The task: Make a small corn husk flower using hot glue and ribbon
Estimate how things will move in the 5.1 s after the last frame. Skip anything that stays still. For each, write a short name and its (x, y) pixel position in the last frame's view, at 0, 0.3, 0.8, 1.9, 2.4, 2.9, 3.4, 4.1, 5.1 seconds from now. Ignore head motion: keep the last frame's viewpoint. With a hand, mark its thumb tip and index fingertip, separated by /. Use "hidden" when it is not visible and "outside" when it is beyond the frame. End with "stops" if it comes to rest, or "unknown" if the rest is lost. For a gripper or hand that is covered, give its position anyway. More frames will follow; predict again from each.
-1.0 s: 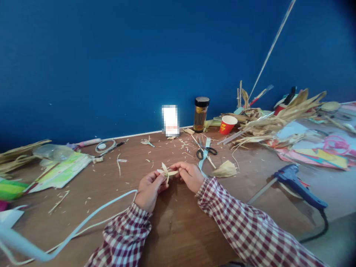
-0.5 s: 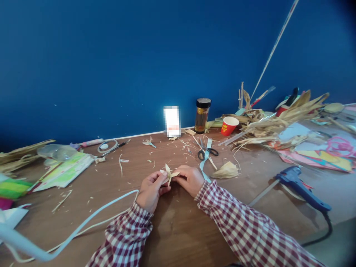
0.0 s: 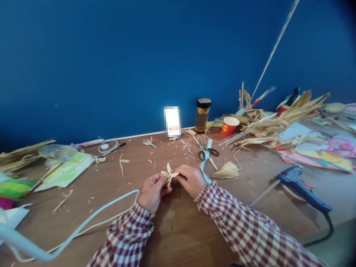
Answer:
pale corn husk flower: (170, 175) (169, 174) (170, 171) (168, 173) (161, 170) (152, 138) (146, 141) (138, 139) (138, 139)
left hand: (170, 175)/(170, 177) (169, 172)/(169, 175) (174, 179)/(173, 174) (173, 178)/(172, 179) (168, 177)/(168, 173) (156, 169)/(154, 161) (157, 167)/(157, 161) (155, 167)/(157, 161) (157, 173)/(162, 171)
right hand: (175, 175)/(172, 179) (173, 175)/(170, 177) (172, 175)/(172, 177) (172, 178)/(170, 177) (166, 175)/(167, 175) (158, 142)/(159, 144) (151, 147)/(154, 142) (150, 153)/(151, 154) (185, 215)/(181, 211)

